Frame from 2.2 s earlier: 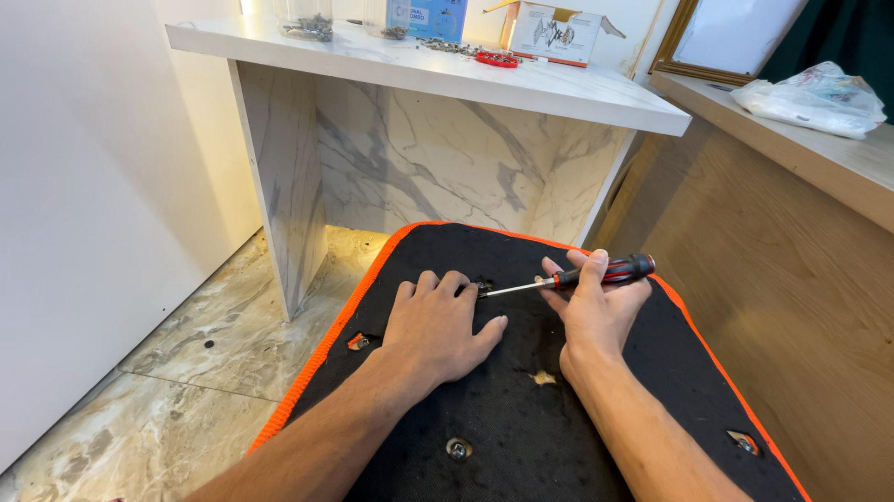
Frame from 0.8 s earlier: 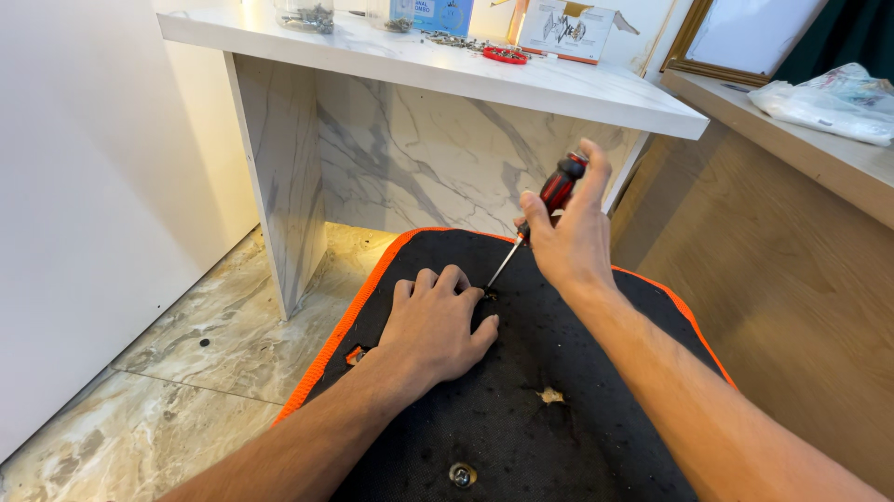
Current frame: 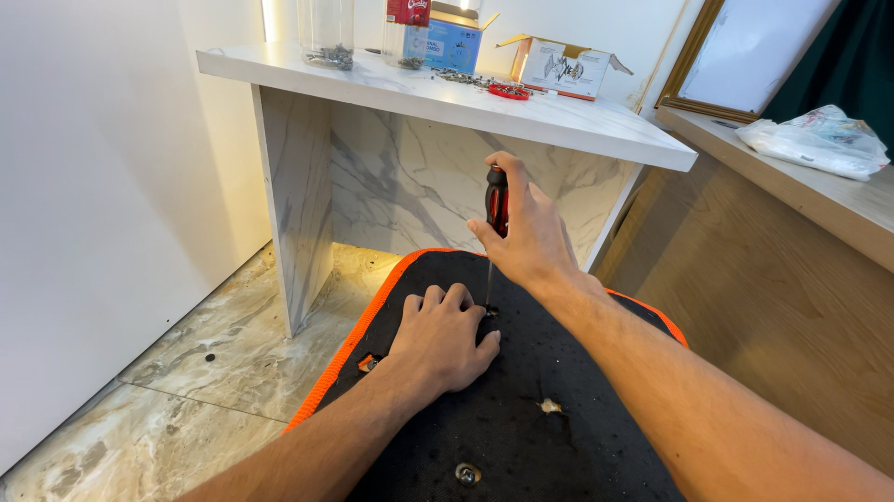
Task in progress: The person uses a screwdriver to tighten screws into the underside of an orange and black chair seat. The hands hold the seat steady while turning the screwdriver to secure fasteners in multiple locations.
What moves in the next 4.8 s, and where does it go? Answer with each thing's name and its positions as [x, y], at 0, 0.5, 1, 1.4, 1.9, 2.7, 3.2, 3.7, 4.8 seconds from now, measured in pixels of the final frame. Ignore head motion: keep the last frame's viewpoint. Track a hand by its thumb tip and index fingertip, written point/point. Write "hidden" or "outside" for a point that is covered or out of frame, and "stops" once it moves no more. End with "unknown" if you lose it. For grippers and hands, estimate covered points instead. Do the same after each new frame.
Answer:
right hand: [475, 226]/[496, 164] [475, 210]/[493, 150] [485, 217]/[498, 151] [486, 218]/[501, 155] [495, 222]/[520, 160] [498, 223]/[519, 152] [500, 217]/[515, 156] [478, 225]/[492, 163] [477, 225]/[494, 165]

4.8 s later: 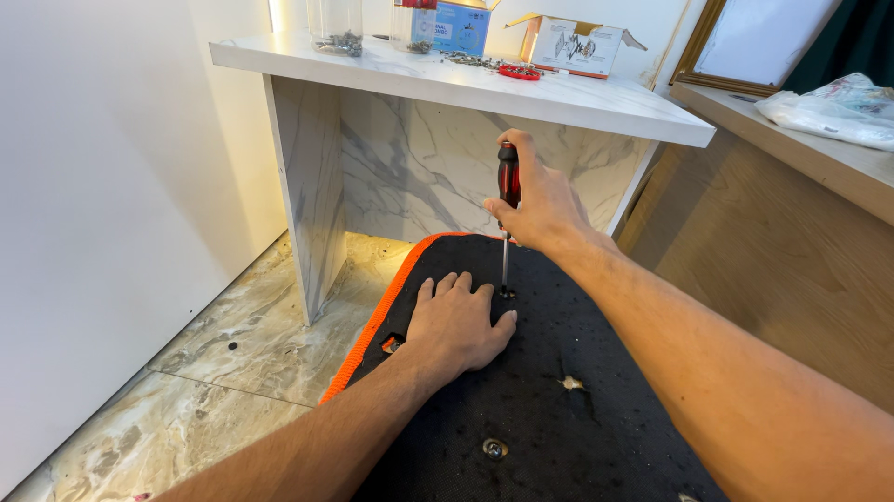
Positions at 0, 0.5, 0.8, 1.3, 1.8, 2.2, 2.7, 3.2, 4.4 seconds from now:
red and black screwdriver: [508, 204] [518, 205] [517, 206] [516, 199] [513, 197] [530, 206] [515, 204] [510, 199] [506, 202]
right hand: [491, 206]/[507, 145] [500, 196]/[523, 139] [491, 199]/[519, 140] [505, 190]/[524, 131] [504, 203]/[515, 135] [514, 206]/[536, 145] [497, 197]/[524, 138] [498, 196]/[503, 132] [489, 202]/[506, 147]

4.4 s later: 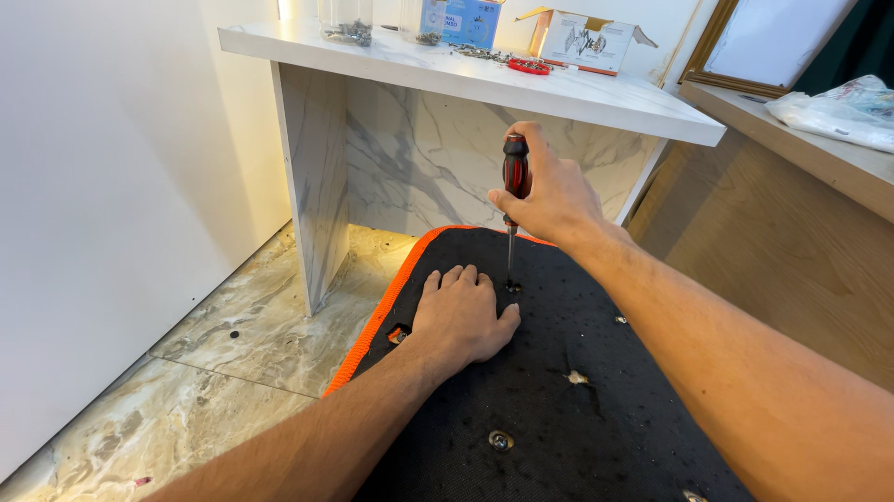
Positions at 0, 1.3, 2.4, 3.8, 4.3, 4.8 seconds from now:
red and black screwdriver: [514, 198] [699, 364] [727, 431] [716, 421] [835, 393] outside
orange and black chair seat: [549, 376] [550, 383] [538, 414] [539, 453] [560, 467] [578, 474]
left hand: [514, 311]/[479, 290] [515, 317]/[500, 283] [446, 330]/[396, 273] [461, 373]/[433, 293] outside/[700, 432] outside/[716, 454]
right hand: [496, 198]/[515, 143] [718, 339]/[738, 352] [769, 413]/[753, 443] [769, 464]/[789, 420] outside outside

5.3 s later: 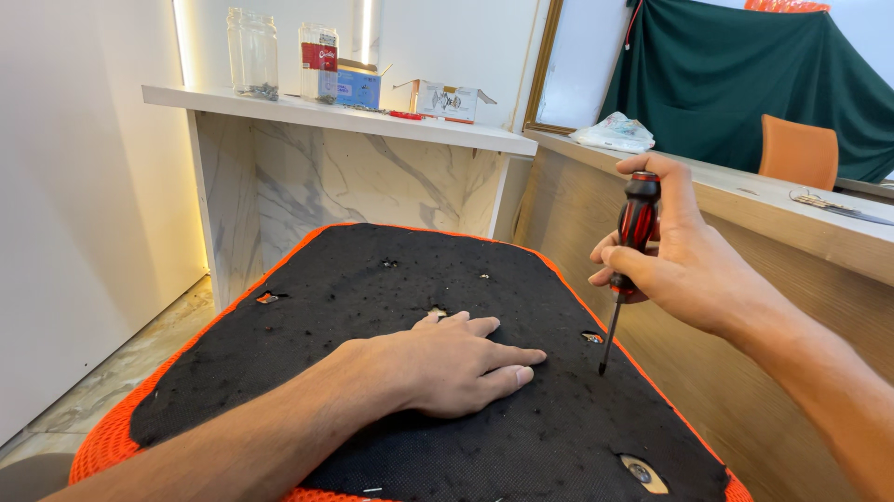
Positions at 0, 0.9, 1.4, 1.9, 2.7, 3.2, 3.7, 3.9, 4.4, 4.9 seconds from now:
red and black screwdriver: [629, 254] [631, 268] [438, 193] [409, 227] [409, 220] [411, 209] [436, 209] [409, 207] [381, 214] [376, 214]
orange and black chair seat: [419, 356] [413, 360] [424, 354] [416, 354] [425, 350] [432, 337] [438, 334] [439, 335] [442, 344] [439, 351]
left hand: [527, 379]/[542, 358] [541, 414]/[526, 367] [369, 369]/[368, 327] [334, 348]/[347, 333] [354, 350]/[365, 333] [375, 338]/[367, 326] [379, 332]/[374, 313] [383, 341]/[380, 324] [386, 346]/[373, 331] [381, 343]/[372, 330]
right hand: [607, 252]/[623, 170] [627, 267]/[603, 273] [424, 196]/[423, 176] [400, 215]/[389, 207] [397, 210]/[388, 199] [391, 202]/[382, 197] [416, 199]/[411, 191] [424, 190]/[384, 193] [397, 179]/[351, 188] [389, 187]/[357, 199]

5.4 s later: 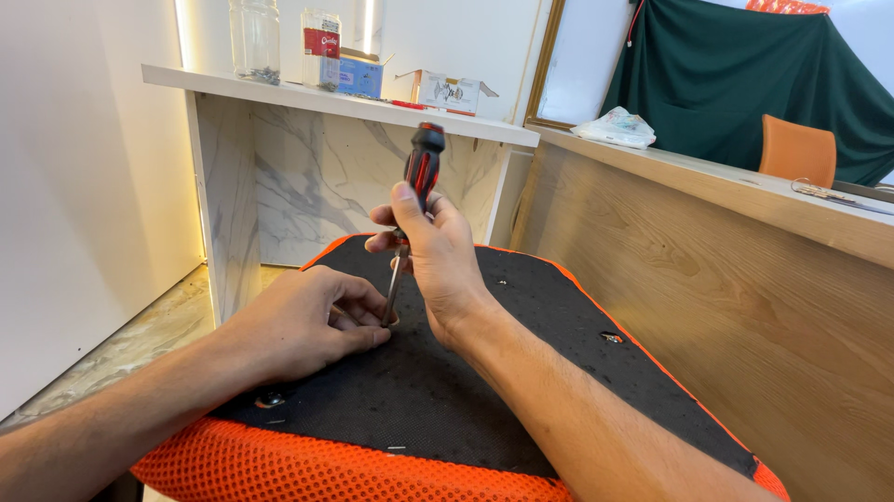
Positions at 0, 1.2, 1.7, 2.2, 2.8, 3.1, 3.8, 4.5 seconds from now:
red and black screwdriver: [412, 209] [440, 209] [425, 216] [419, 213] [434, 214] [423, 215] [446, 219] [422, 214]
left hand: [390, 340]/[383, 321] [412, 314]/[388, 303] [400, 317]/[386, 322] [394, 333]/[382, 324] [389, 336]/[384, 323] [390, 337]/[384, 321] [386, 342]/[389, 317] [394, 339]/[384, 312]
right hand: [405, 190]/[393, 211] [459, 187]/[425, 204] [453, 186]/[393, 204] [421, 200]/[402, 203] [428, 187]/[414, 206] [438, 186]/[403, 198] [439, 190]/[419, 209] [428, 195]/[404, 198]

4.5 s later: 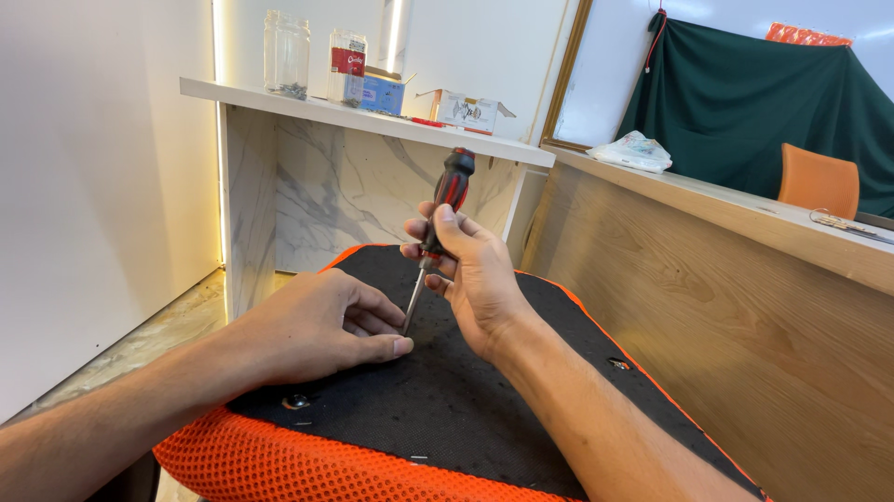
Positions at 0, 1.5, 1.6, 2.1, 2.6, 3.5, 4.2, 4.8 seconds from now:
red and black screwdriver: [440, 227] [458, 241] [449, 238] [446, 226] [454, 219] [450, 225] [460, 238] [458, 228]
right hand: [447, 209]/[423, 211] [465, 205]/[435, 222] [470, 207]/[428, 218] [462, 200]/[428, 204] [462, 196]/[439, 204] [459, 202]/[440, 206] [487, 200]/[442, 212] [466, 199]/[444, 210]

